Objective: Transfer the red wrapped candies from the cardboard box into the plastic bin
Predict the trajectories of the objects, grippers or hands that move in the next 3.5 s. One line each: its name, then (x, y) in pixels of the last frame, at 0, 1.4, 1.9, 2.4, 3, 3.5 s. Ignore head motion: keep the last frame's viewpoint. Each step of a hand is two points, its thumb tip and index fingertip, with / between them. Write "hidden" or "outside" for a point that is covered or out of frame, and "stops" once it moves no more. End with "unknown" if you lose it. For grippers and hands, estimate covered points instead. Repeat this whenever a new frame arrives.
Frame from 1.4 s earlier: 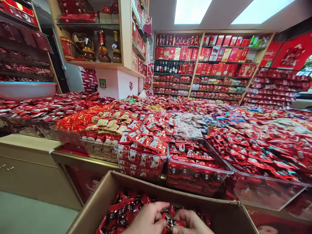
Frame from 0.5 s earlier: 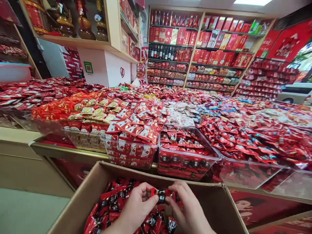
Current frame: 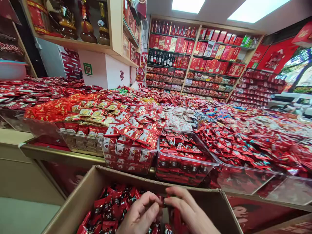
right hand: (179, 221)/(165, 198) (191, 134)/(184, 133) unknown

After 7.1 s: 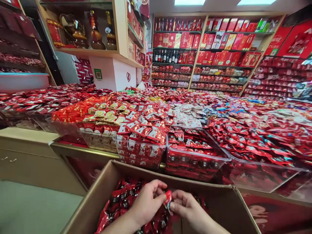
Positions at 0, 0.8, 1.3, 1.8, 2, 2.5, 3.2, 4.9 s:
red and black wrapped candy: (169, 201) (170, 199) (172, 194) (168, 194) (168, 195) (168, 199) hidden hidden
left hand: (167, 196)/(168, 188) (171, 205)/(169, 191) (171, 196)/(168, 189) (169, 193)/(165, 178) (170, 195)/(166, 179) (167, 190)/(165, 183) (168, 193)/(166, 197) unknown
right hand: (171, 207)/(169, 204) (171, 206)/(170, 199) (175, 202)/(174, 195) (183, 206)/(174, 196) (183, 206)/(172, 196) (177, 213)/(171, 207) (176, 137)/(176, 139) (185, 145)/(182, 147)

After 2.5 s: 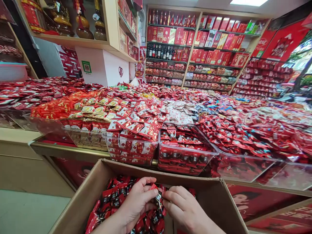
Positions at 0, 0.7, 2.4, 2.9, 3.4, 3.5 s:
red and black wrapped candy: hidden hidden hidden hidden (160, 210) (162, 204)
left hand: (158, 187)/(157, 180) (159, 190)/(157, 194) unknown
right hand: (168, 209)/(161, 204) (167, 134)/(168, 137) (176, 143)/(173, 144) unknown

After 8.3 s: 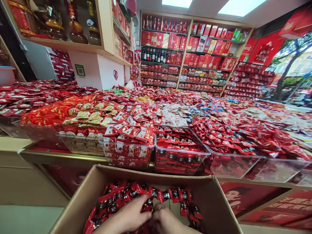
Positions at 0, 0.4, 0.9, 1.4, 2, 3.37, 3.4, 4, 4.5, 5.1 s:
red and black wrapped candy: (148, 205) (158, 198) (159, 194) (185, 143) (176, 143) hidden hidden hidden hidden hidden
left hand: (150, 215)/(152, 198) (157, 188)/(157, 189) (155, 186)/(154, 189) (156, 192)/(157, 189) (155, 195)/(157, 192) (155, 203)/(158, 201) (155, 203)/(158, 201) (156, 211)/(159, 208) (156, 216)/(160, 213) (157, 221)/(161, 217)
right hand: (153, 224)/(149, 227) (159, 205)/(163, 193) (158, 201)/(163, 197) (194, 148)/(189, 143) (179, 139)/(174, 140) (180, 140)/(183, 141) (180, 140)/(183, 141) (178, 142)/(178, 143) (175, 145)/(175, 146) (178, 142)/(177, 142)

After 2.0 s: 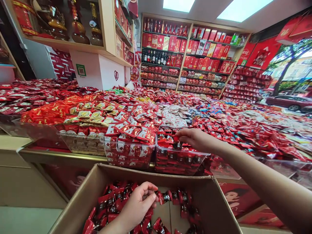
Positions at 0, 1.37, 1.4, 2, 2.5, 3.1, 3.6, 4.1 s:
left hand: (156, 193)/(158, 190) (156, 202)/(159, 200) (156, 202)/(159, 200) (156, 209)/(160, 206) (157, 215)/(161, 212) (157, 219)/(161, 216) (155, 223)/(160, 219) (152, 215)/(157, 204)
right hand: (180, 138)/(175, 140) (181, 139)/(184, 140) (181, 139)/(184, 140) (179, 141)/(179, 143) (176, 144)/(176, 145) (180, 141)/(178, 141) outside/(156, 227) outside/(159, 221)

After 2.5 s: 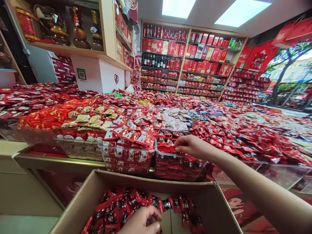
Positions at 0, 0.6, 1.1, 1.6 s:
left hand: (157, 227)/(161, 223) (158, 232)/(162, 228) outside/(161, 232) (153, 227)/(158, 214)
right hand: (177, 150)/(176, 151) (180, 147)/(178, 147) outside outside/(160, 233)

